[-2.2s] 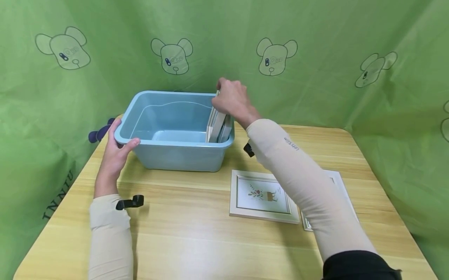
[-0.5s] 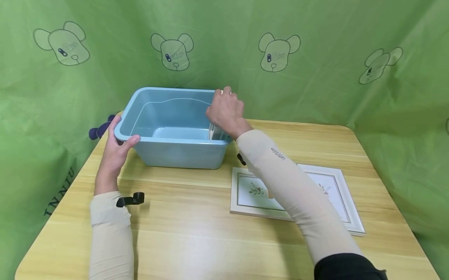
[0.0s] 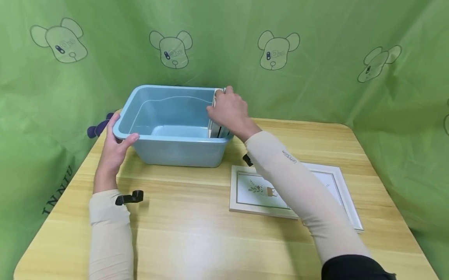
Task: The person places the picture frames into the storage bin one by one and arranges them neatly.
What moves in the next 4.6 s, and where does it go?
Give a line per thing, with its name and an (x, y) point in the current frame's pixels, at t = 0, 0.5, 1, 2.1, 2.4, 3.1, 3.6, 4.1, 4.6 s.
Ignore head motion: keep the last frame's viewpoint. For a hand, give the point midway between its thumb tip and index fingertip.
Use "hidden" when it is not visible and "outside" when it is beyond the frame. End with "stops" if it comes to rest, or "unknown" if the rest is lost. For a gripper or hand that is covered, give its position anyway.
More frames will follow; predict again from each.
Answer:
cream picture frame: (214, 122) (216, 113) stops
right hand: (225, 102) (232, 106) (240, 113) (271, 142) (278, 157) (296, 177) (301, 182) stops

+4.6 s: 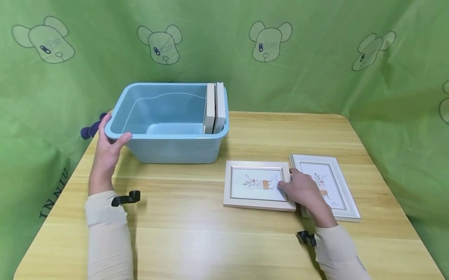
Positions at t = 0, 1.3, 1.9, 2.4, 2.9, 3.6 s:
cream picture frame with deer print: (259, 185) (260, 173) (275, 149) (279, 128) (271, 115) (240, 97)
right hand: (296, 174) (292, 154) (313, 127) (321, 105) (315, 90) (283, 68)

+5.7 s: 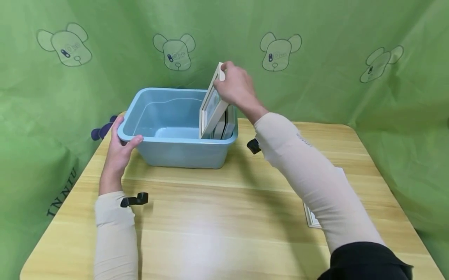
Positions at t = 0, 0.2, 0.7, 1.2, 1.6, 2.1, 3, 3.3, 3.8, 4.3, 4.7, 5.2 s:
cream picture frame with deer print: (213, 103) (213, 106) (213, 117) (211, 121) (210, 125) (210, 124) (212, 114) stops
white picture frame with deer print: (312, 217) (312, 217) (312, 217) (312, 217) (312, 217) (312, 217) (312, 217) (312, 217) (312, 217) (312, 217) (312, 217) (330, 195)
right hand: (231, 74) (229, 78) (227, 85) (225, 96) (222, 102) (222, 107) (244, 100) (267, 106) (290, 125) (304, 149) (316, 164) (323, 166)

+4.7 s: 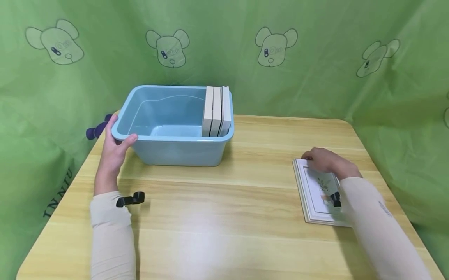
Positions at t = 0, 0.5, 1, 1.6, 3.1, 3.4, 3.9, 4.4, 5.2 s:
white picture frame with deer print: (323, 192) (327, 192) (328, 191) (330, 191) (359, 182) (364, 183) (355, 178) (338, 169) (304, 152)
right hand: (313, 160) (319, 162) (319, 163) (322, 162) (350, 157) (348, 159) (345, 154) (340, 140) (326, 113)

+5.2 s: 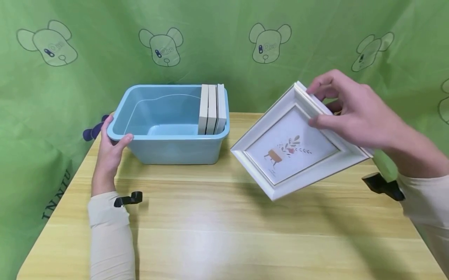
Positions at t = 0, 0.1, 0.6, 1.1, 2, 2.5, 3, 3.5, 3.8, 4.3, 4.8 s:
white picture frame with deer print: (291, 147) (285, 139) (256, 108) (237, 88) (203, 82) (198, 89) (195, 96) (196, 102) (195, 107) (196, 110) (195, 114)
right hand: (318, 108) (313, 102) (289, 64) (273, 46) (225, 42) (213, 52) (210, 60) (210, 72) (211, 76) (207, 80) (206, 90)

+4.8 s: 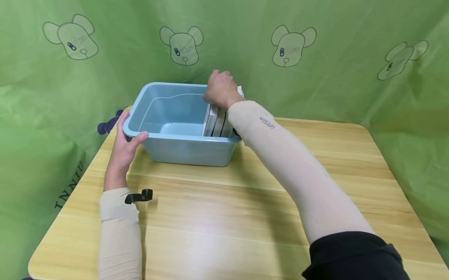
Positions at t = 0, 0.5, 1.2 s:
right hand: (224, 91) (222, 95) (224, 81)

